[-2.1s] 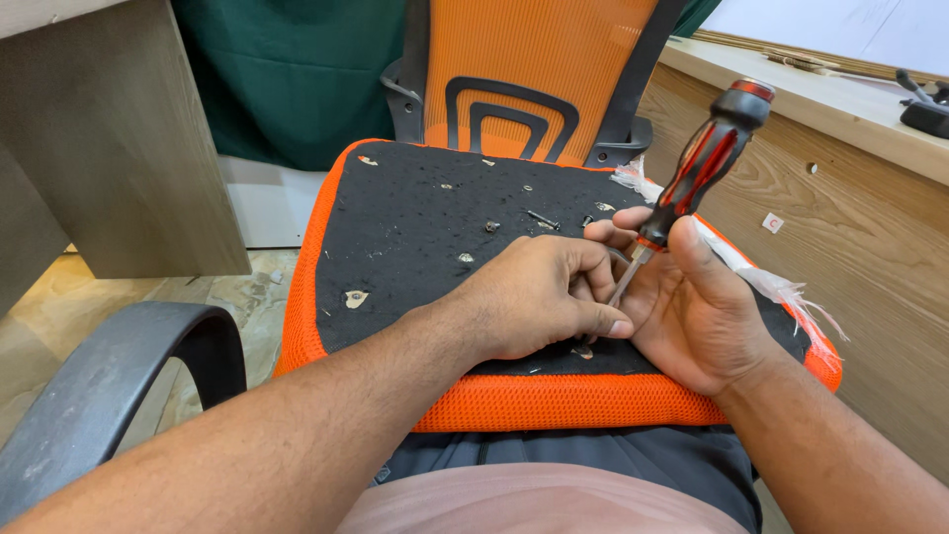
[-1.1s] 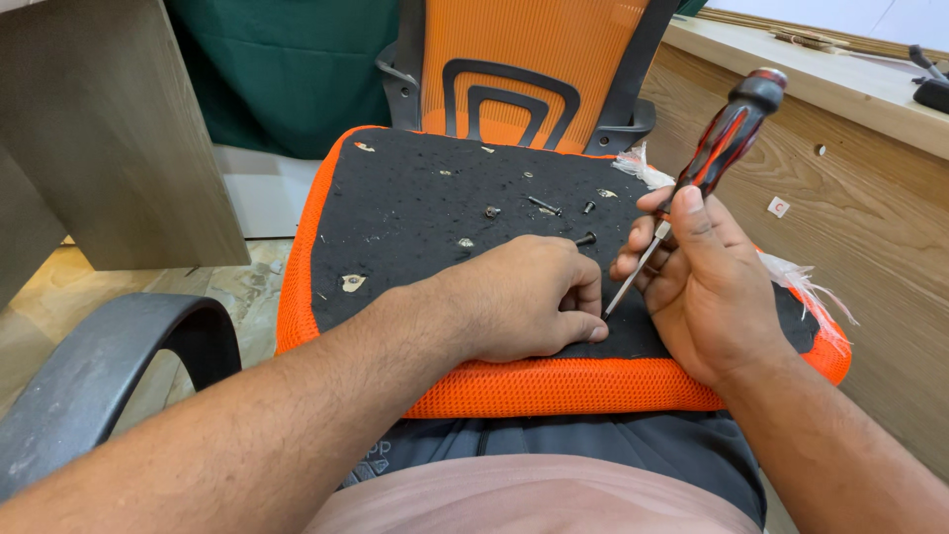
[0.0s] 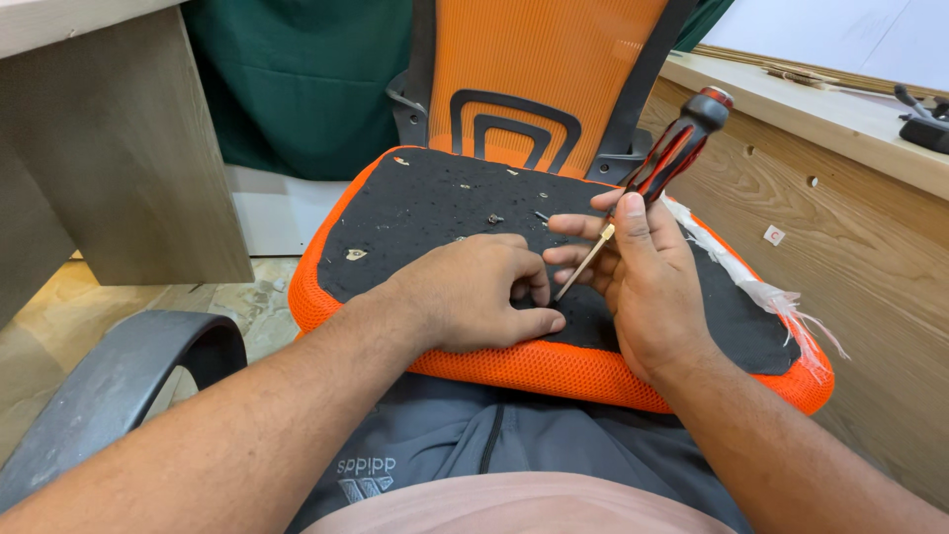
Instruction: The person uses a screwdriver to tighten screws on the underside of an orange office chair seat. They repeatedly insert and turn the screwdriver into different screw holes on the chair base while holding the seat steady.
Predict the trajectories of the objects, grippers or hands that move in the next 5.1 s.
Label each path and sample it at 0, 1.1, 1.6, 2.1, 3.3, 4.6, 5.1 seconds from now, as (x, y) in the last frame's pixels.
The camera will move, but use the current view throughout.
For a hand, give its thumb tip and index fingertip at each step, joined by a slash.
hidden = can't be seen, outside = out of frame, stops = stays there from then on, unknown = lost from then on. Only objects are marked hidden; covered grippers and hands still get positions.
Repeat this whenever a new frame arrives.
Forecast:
red and black screwdriver: (647, 184) (644, 178) (611, 179) (609, 183) (614, 202) stops
left hand: (555, 326)/(530, 308) (564, 316)/(549, 311) (569, 295)/(577, 282) (574, 303)/(565, 297) (565, 307)/(567, 296) (568, 302)/(574, 293) (569, 310)/(566, 299)
right hand: (636, 197)/(600, 205) (635, 206)/(593, 208) (613, 198)/(569, 209) (619, 208)/(575, 206) (639, 210)/(598, 205) (629, 218)/(587, 208) (628, 217)/(596, 215)

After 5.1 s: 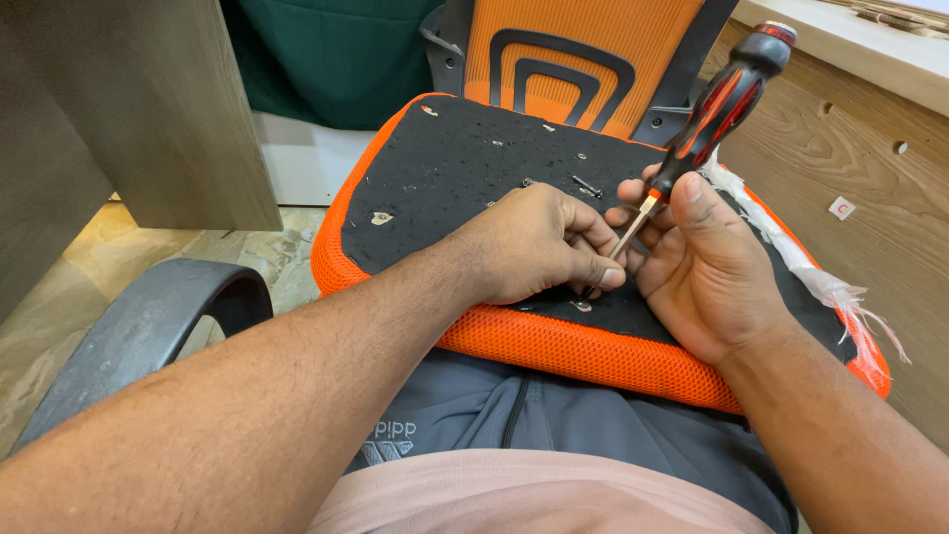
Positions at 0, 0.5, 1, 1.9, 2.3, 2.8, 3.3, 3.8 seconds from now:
red and black screwdriver: (682, 156) (673, 148) (670, 151) (685, 148) (674, 150) (676, 149) (661, 149) (661, 155)
left hand: (615, 282)/(612, 270) (623, 272)/(618, 261) (618, 272)/(621, 261) (626, 282)/(605, 265) (620, 269)/(628, 262) (626, 283)/(603, 265) (616, 254)/(626, 253) (620, 259)/(628, 258)
right hand: (695, 181)/(655, 177) (692, 178)/(650, 174) (687, 182)/(640, 167) (693, 180)/(653, 175) (702, 169)/(634, 171) (695, 178)/(650, 172) (688, 171)/(638, 182) (680, 175)/(634, 175)

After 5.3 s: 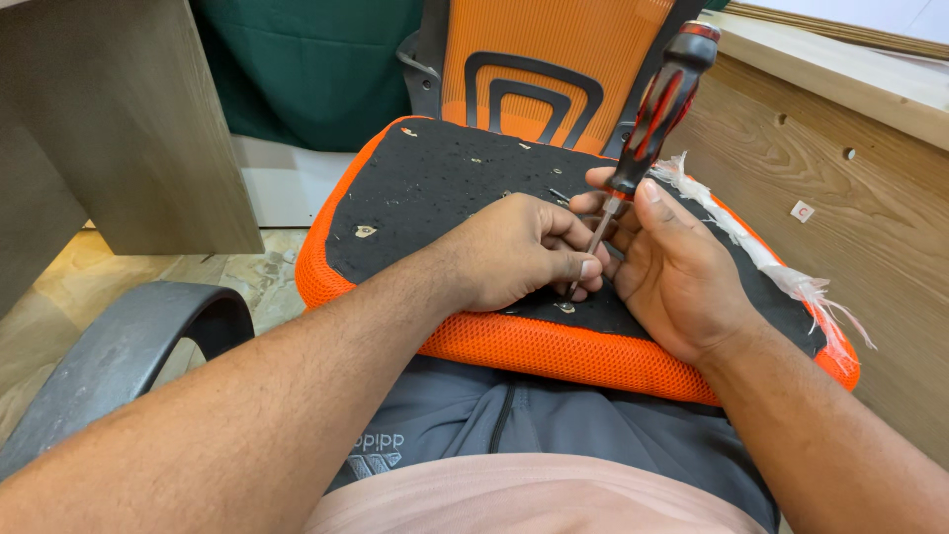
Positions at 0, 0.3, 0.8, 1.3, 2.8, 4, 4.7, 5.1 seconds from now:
left hand: (599, 264)/(602, 266) (603, 269)/(594, 268) (598, 261)/(603, 265) (601, 279)/(589, 269) (594, 268)/(591, 265) (600, 256)/(604, 261) (596, 257)/(617, 241) (594, 255)/(609, 249)
right hand: (656, 189)/(600, 182) (658, 185)/(605, 184) (667, 182)/(603, 177) (665, 183)/(608, 178) (661, 183)/(609, 184) (609, 209)/(581, 206) (605, 216)/(568, 210) (605, 211)/(566, 212)

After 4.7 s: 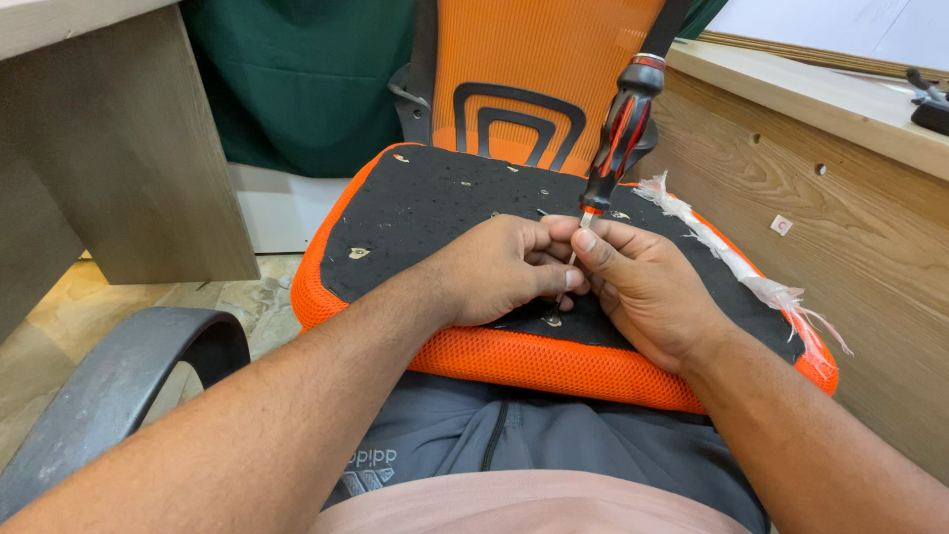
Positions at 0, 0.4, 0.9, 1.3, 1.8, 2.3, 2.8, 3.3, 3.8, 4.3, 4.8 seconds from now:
red and black screwdriver: (607, 175) (606, 178) (605, 176) (609, 184) (609, 177) (616, 178) (612, 178) (610, 178) (570, 172) (589, 176) (600, 177)
left hand: (578, 274)/(597, 259) (576, 273)/(591, 267) (580, 284)/(574, 279) (576, 288)/(571, 282) (575, 278)/(583, 279) (578, 283)/(581, 283) (581, 283)/(578, 285) (582, 282)/(585, 273) (578, 272)/(579, 277) (572, 265)/(585, 265) (573, 265)/(581, 264)
right hand: (584, 236)/(551, 231) (585, 231)/(549, 233) (582, 229)/(555, 224) (577, 242)/(552, 221) (580, 238)/(559, 219) (588, 236)/(560, 217) (574, 241)/(541, 213) (572, 234)/(539, 208) (576, 237)/(543, 215) (583, 234)/(553, 219) (586, 231)/(557, 219)

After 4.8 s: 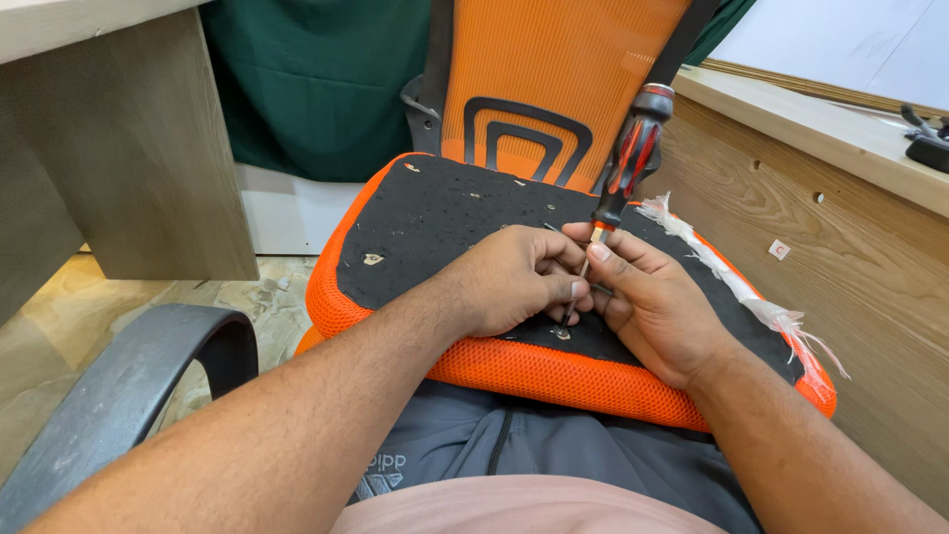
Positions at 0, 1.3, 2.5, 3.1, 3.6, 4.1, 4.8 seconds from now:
red and black screwdriver: (614, 197) (612, 200) (613, 196) (623, 201) (611, 197) (617, 200) (594, 197)

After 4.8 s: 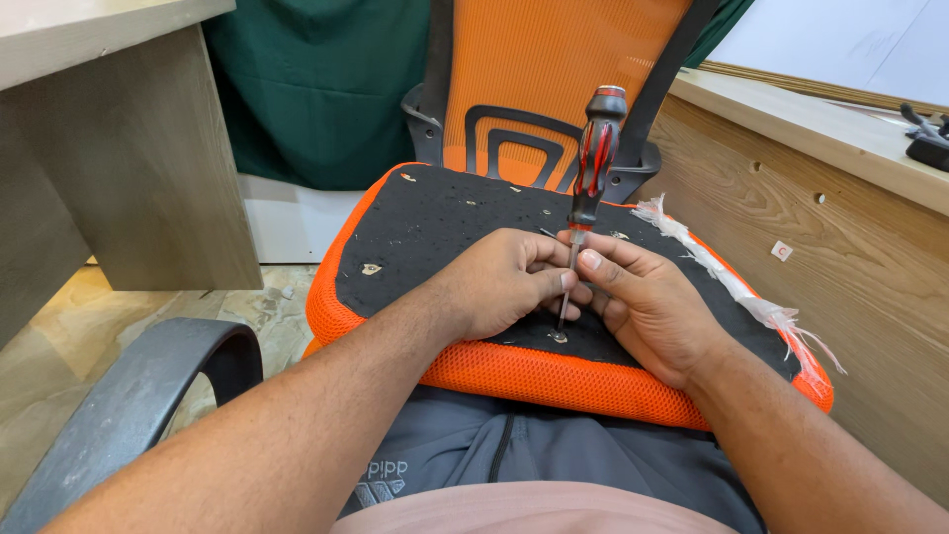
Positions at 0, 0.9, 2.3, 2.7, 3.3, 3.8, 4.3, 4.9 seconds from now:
red and black screwdriver: (587, 200) (598, 203) (603, 200) (606, 201) (616, 203) (615, 206) (638, 213) (626, 211)
left hand: (575, 273)/(586, 279) (572, 280)/(586, 282) (584, 290)/(594, 283) (587, 302)/(594, 265) (583, 299)/(586, 293) (584, 306)/(576, 301) (587, 316)/(572, 311) (587, 318)/(572, 309)

